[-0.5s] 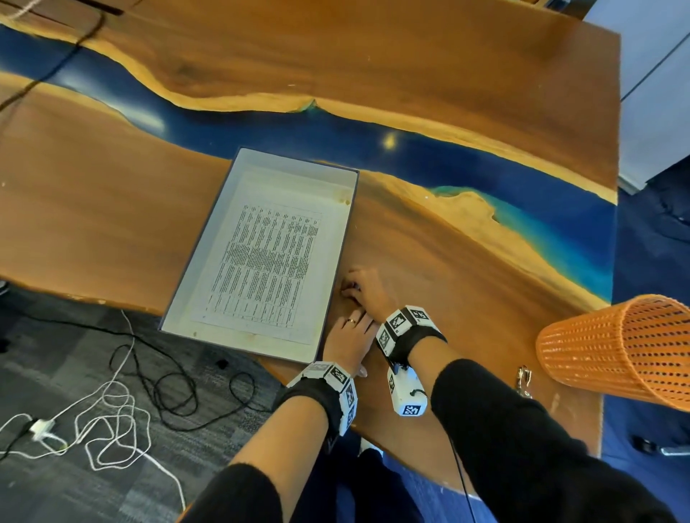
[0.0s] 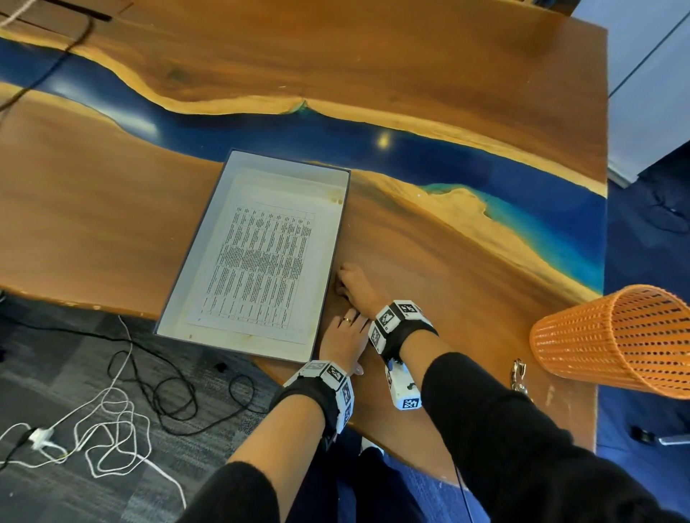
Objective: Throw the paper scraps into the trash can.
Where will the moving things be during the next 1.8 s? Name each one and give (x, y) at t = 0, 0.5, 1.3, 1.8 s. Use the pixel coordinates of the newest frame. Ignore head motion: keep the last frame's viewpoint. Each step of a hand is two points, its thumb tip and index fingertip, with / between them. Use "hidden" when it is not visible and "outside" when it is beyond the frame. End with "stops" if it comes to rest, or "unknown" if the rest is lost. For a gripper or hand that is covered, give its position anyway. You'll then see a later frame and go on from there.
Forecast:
left hand: (362, 365)/(369, 311) (360, 368)/(379, 311) (428, 370)/(447, 331) (422, 368)/(448, 328)
right hand: (341, 276)/(342, 276) (369, 270)/(359, 271) (689, 316)/(686, 316) (673, 326)/(666, 331)

